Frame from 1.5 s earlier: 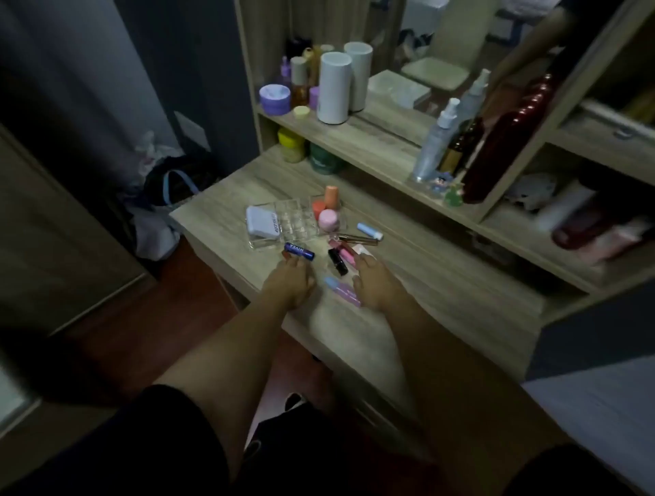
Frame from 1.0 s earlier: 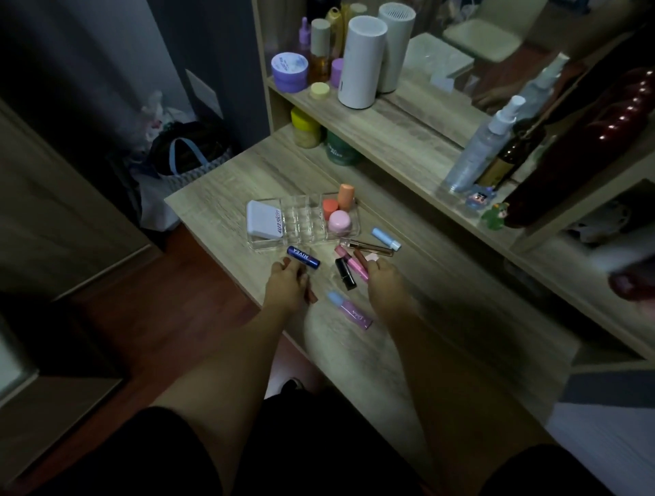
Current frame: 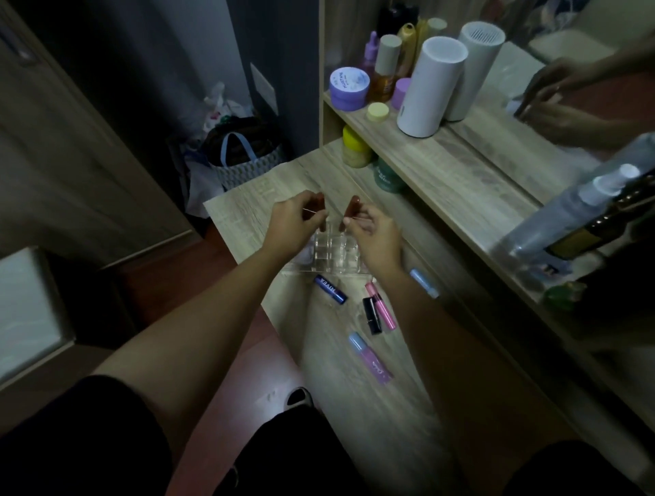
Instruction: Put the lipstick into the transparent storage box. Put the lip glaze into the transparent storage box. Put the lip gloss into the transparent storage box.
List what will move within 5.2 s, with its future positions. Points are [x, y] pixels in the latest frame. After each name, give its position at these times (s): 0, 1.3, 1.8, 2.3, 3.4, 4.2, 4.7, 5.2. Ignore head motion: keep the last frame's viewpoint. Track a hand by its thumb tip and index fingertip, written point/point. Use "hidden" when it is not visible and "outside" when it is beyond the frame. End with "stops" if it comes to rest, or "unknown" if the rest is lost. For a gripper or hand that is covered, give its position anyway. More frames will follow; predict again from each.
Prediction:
slim brown lipstick: [350, 212] [339, 222] stops
purple lip glaze with blue cap: [370, 358] [370, 358] [370, 362] [358, 342] [318, 227] [322, 236] stops
gold lip gloss with silver top: [398, 303] [398, 303] [398, 303] [400, 292] [359, 216] [355, 221] stops
left hand: [324, 211]/[319, 201] [355, 318]/[347, 321] [371, 344]/[347, 331] [359, 323]/[345, 311] [323, 224]/[315, 216] [330, 240]/[314, 224] [374, 281]/[359, 282] [383, 280]/[362, 287]
right hand: [346, 222]/[350, 209] [411, 301]/[409, 292] [409, 320]/[417, 305] [411, 290]/[404, 280] [356, 229]/[357, 216] [364, 241]/[368, 221] [414, 315]/[419, 313] [407, 319]/[416, 307]

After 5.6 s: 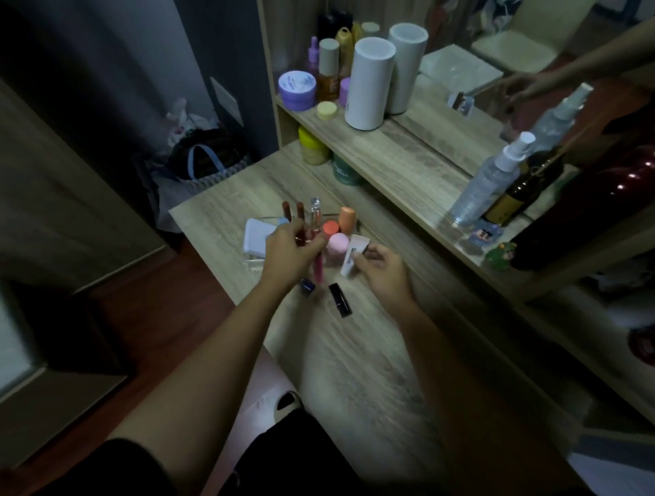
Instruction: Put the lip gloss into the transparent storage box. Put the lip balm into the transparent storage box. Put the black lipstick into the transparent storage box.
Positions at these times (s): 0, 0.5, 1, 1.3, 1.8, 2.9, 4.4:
pink lip gloss tube: [317, 261] [299, 219] [300, 228] stops
white squeeze tube: [353, 256] [321, 230] [317, 234] [314, 232] stops
dark blue Nivea lip balm: [306, 285] [306, 285] [306, 285] [306, 285] [301, 280] [281, 243] [288, 244]
light blue lip balm: [392, 260] [392, 260] [392, 260] [392, 260] [383, 255] [300, 239] [300, 243]
black lipstick: [340, 300] [340, 300] [340, 300] [340, 300] [340, 300] hidden [333, 288]
left hand: [320, 236]/[311, 242] [301, 217]/[296, 209] [303, 227]/[295, 219] [300, 226]/[291, 215] [307, 285]/[306, 279] [287, 249]/[280, 241] [311, 301]/[306, 280]
right hand: [352, 254]/[352, 247] [325, 229]/[325, 220] [322, 235]/[324, 224] [322, 236]/[325, 218] [381, 266]/[383, 248] [302, 245]/[305, 230] [331, 283]/[337, 270]

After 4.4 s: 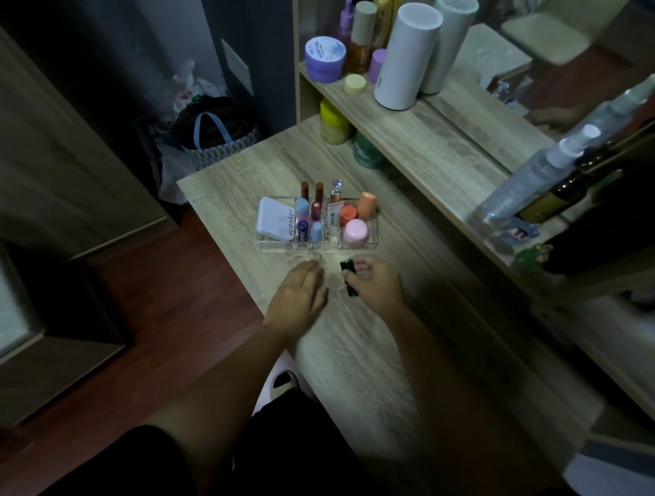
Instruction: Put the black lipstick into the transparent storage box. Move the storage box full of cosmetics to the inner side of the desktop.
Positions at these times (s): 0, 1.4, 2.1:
black lipstick: [350, 277] [334, 223] [334, 223]
left hand: [325, 288]/[319, 266] [286, 271]/[277, 260] [295, 247]/[267, 212]
right hand: [346, 271]/[353, 258] [349, 243]/[360, 225] [343, 251]/[366, 218]

